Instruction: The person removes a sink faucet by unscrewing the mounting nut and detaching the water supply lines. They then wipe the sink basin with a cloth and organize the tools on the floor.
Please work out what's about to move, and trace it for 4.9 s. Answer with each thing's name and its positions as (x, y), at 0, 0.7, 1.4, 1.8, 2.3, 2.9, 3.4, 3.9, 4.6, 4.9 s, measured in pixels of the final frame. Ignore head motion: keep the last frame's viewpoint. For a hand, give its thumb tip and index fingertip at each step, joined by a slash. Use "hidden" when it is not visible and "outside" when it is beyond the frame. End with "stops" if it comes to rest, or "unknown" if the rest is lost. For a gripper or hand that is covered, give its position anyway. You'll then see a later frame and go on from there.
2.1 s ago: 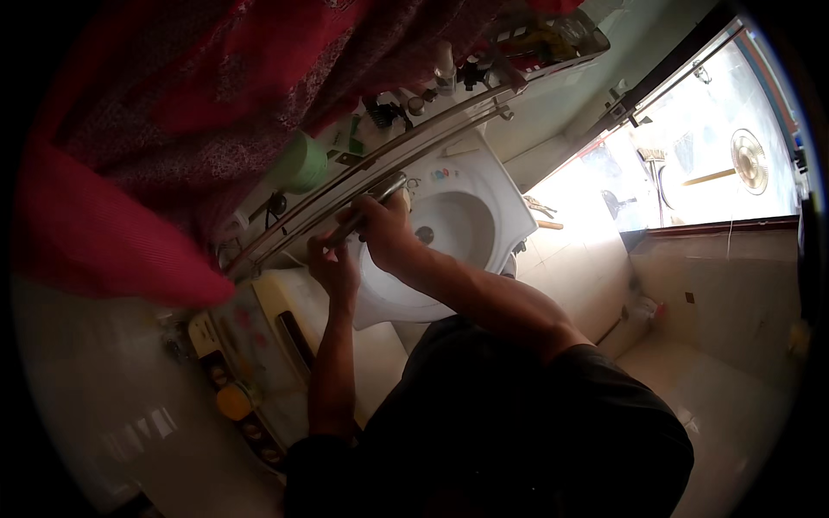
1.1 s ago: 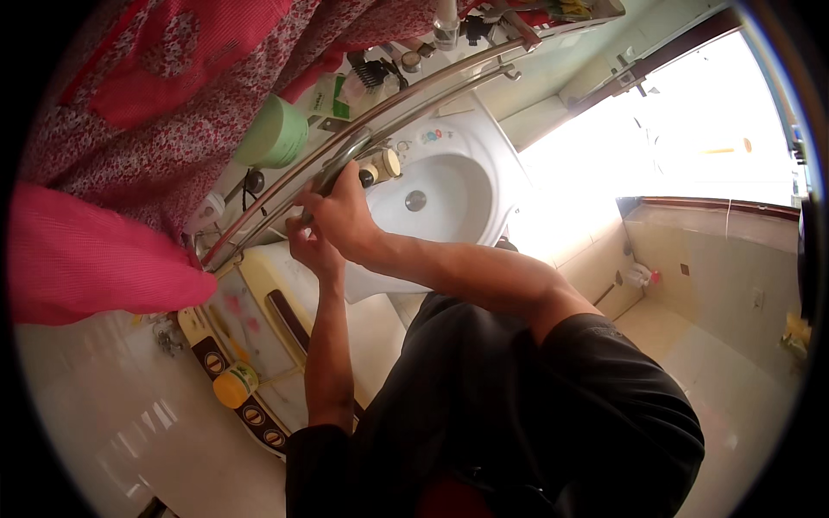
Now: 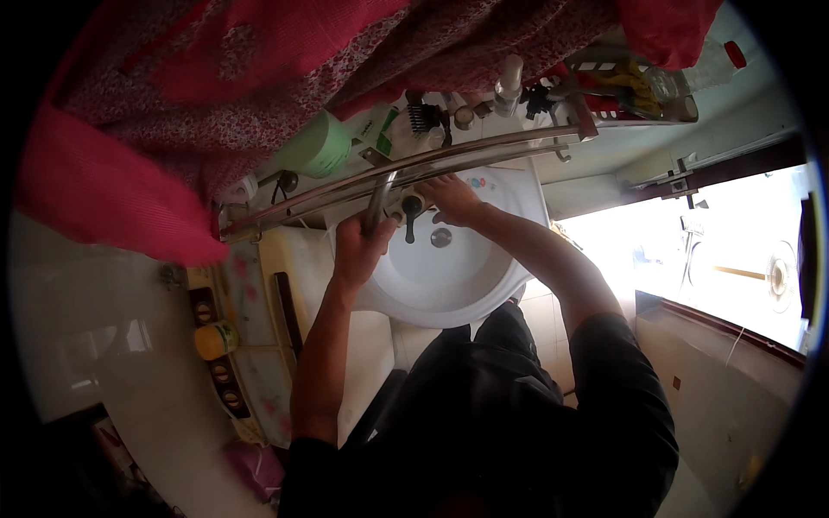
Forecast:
white faucet with curved chrome spout: (399, 203) (410, 201) (426, 199) (429, 189) (419, 192) (424, 190) (430, 181) (447, 179) (428, 192) (441, 187)
left hand: (385, 217)/(383, 234) (411, 201)/(413, 214) (433, 184)/(421, 224) (459, 176)/(441, 197) (437, 172)/(420, 204) (414, 162)/(404, 199) (449, 164)/(423, 176) (492, 157)/(462, 168) (456, 170)/(439, 168) (483, 173)/(460, 174)
right hand: (438, 218)/(414, 185) (429, 209)/(425, 184) (423, 210)/(423, 188) (419, 206)/(429, 185) (416, 211)/(421, 194) (405, 212)/(417, 193) (408, 207)/(425, 190) (409, 201)/(435, 195) (430, 207)/(409, 173) (430, 214)/(429, 179)

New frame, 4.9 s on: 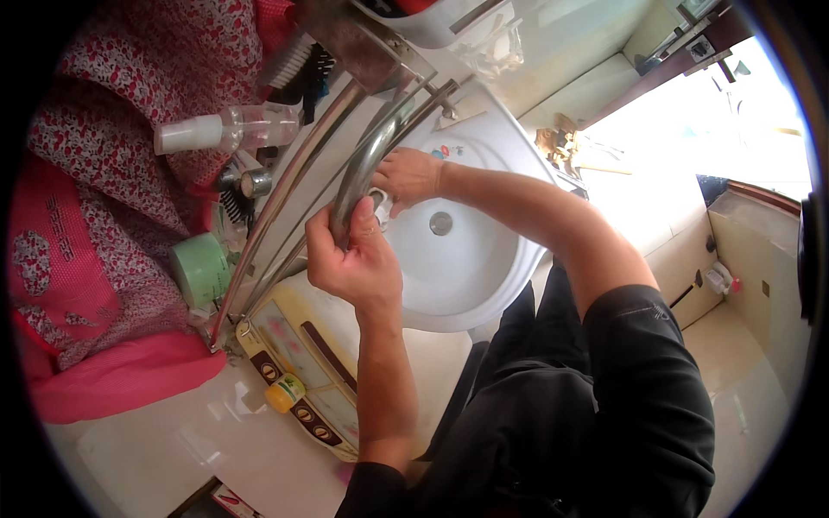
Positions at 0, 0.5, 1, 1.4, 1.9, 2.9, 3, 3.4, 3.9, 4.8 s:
white faucet with curved chrome spout: (368, 201) (372, 210) (374, 203) (361, 217) (362, 231) (358, 215) (356, 205) (356, 212) (352, 217) (364, 209)
left hand: (362, 192)/(345, 203) (330, 239)/(337, 248) (345, 223)/(347, 232) (318, 263)/(327, 267) (324, 266)/(325, 275) (337, 235)/(319, 242) (338, 225)/(319, 233) (332, 241)/(314, 223) (303, 242)/(303, 246) (302, 241)/(312, 239)
right hand: (399, 214)/(373, 182) (400, 213)/(385, 178) (373, 229)/(405, 203) (396, 207)/(372, 181) (373, 216)/(364, 210) (390, 219)/(370, 190) (388, 216)/(374, 183) (414, 220)/(367, 196) (396, 210)/(385, 188) (389, 238)/(389, 188)

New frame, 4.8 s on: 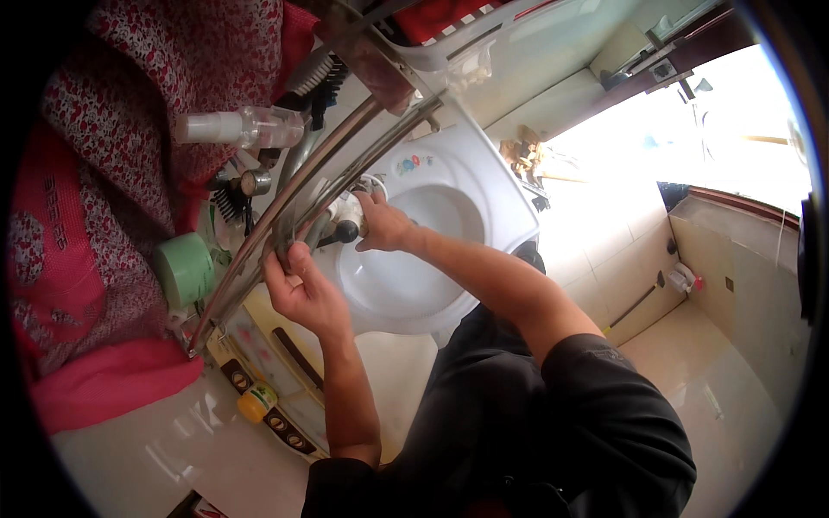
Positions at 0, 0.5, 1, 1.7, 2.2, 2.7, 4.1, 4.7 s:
white faucet with curved chrome spout: (339, 218) (347, 220) (337, 222) (388, 168) (354, 216) (383, 190) (343, 213) (333, 223)
left hand: (287, 246)/(295, 244) (290, 244)/(286, 237) (294, 245)/(289, 239) (335, 214)/(315, 218) (375, 215)/(358, 224) (376, 213)/(360, 227) (288, 263)/(269, 253) (371, 283)/(367, 280)
right hand: (360, 246)/(360, 198) (369, 213)/(302, 219) (370, 229)/(336, 196) (370, 223)/(374, 200) (375, 219)/(374, 215) (362, 226)/(369, 217) (412, 251)/(406, 221) (565, 208)/(562, 207)

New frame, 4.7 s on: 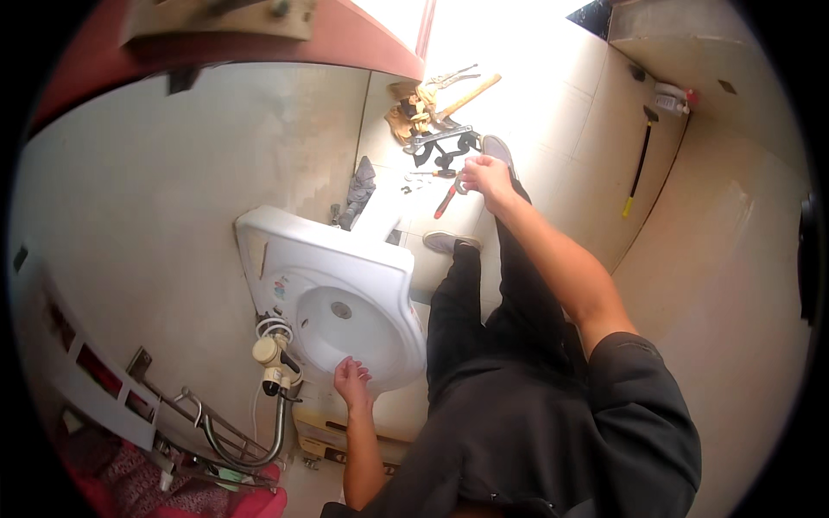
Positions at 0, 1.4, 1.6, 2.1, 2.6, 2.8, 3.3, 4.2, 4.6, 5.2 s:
white power cord with plug: (255, 395) (255, 395) (255, 395) hidden hidden hidden hidden (293, 477) (322, 437) (274, 391)
left hand: (348, 364)/(347, 360) (387, 341)/(371, 333) (368, 355)/(339, 355) (311, 435)/(305, 433) (259, 431)/(253, 416) (251, 431)/(245, 414) (246, 453)/(240, 438) (288, 468)/(286, 463) (318, 411)/(315, 410) (259, 387)/(247, 373)
right hand: (463, 165)/(462, 165) (428, 206)/(428, 207) (444, 195)/(443, 195) (325, 251)/(331, 241) (339, 290)/(342, 271) (363, 285)/(365, 265) (380, 296)/(381, 275) (382, 312)/(385, 298) (369, 320)/(371, 307) (270, 375)/(252, 371)

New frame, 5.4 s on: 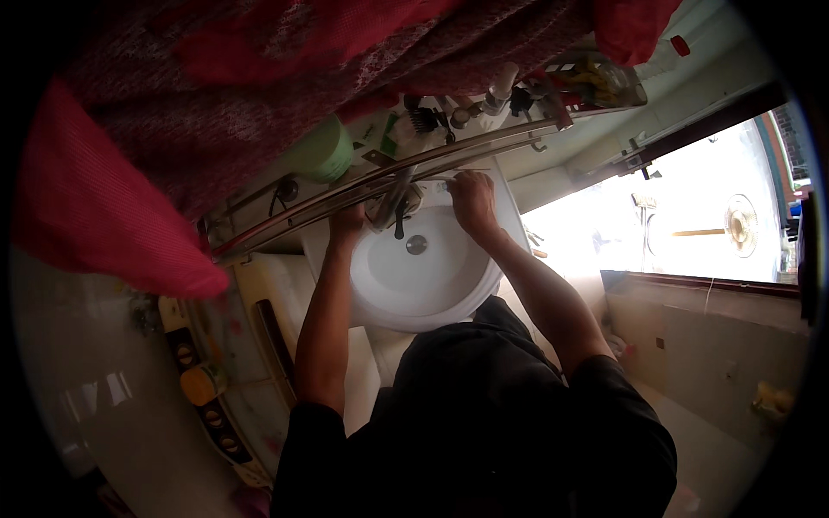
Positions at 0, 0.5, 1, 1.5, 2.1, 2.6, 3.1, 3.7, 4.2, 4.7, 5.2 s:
white power cord with plug: (437, 179) (505, 246) (402, 305) (344, 226) (429, 210) (548, 220) (510, 297) (224, 313) (224, 314) (304, 295) (355, 285)
left hand: (372, 193)/(368, 180) (473, 253)/(478, 248) (366, 315)/(375, 324) (337, 211)/(337, 204) (356, 202)/(353, 194) (470, 247)/(472, 250) (459, 266)/(475, 271) (211, 352)/(218, 348) (208, 348)/(208, 341) (295, 301)/(290, 292) (336, 321)/(327, 307)
right hand: (455, 186)/(457, 188) (548, 278)/(548, 279) (437, 303)/(426, 288) (392, 196)/(386, 182) (521, 165)/(509, 168) (629, 227)/(609, 227) (581, 257)/(580, 255) (358, 347)/(352, 344) (369, 347)/(349, 332) (464, 276)/(463, 267) (450, 231)/(445, 213)

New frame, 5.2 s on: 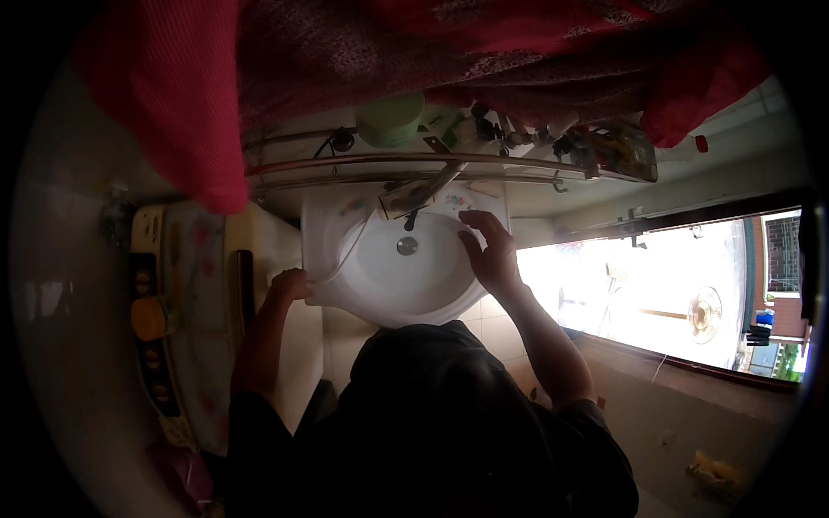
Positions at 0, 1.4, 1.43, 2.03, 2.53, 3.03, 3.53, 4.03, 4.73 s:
white power cord with plug: (339, 265) hidden hidden hidden (361, 243) stops
left hand: (309, 295)/(303, 279) (439, 179)/(433, 171) (433, 179)/(427, 170) (448, 168)/(435, 160) (433, 166)/(419, 165) (440, 167)/(420, 162) (433, 173)/(417, 166) (436, 167)/(426, 159) (432, 174)/(412, 168)
right hand: (463, 234)/(464, 217) (388, 217)/(396, 200) (384, 220)/(392, 201) (416, 198)/(402, 193) (390, 185)/(391, 182) (374, 177)/(377, 183) (377, 178)/(372, 169) (392, 217)/(402, 202) (393, 207)/(410, 194)

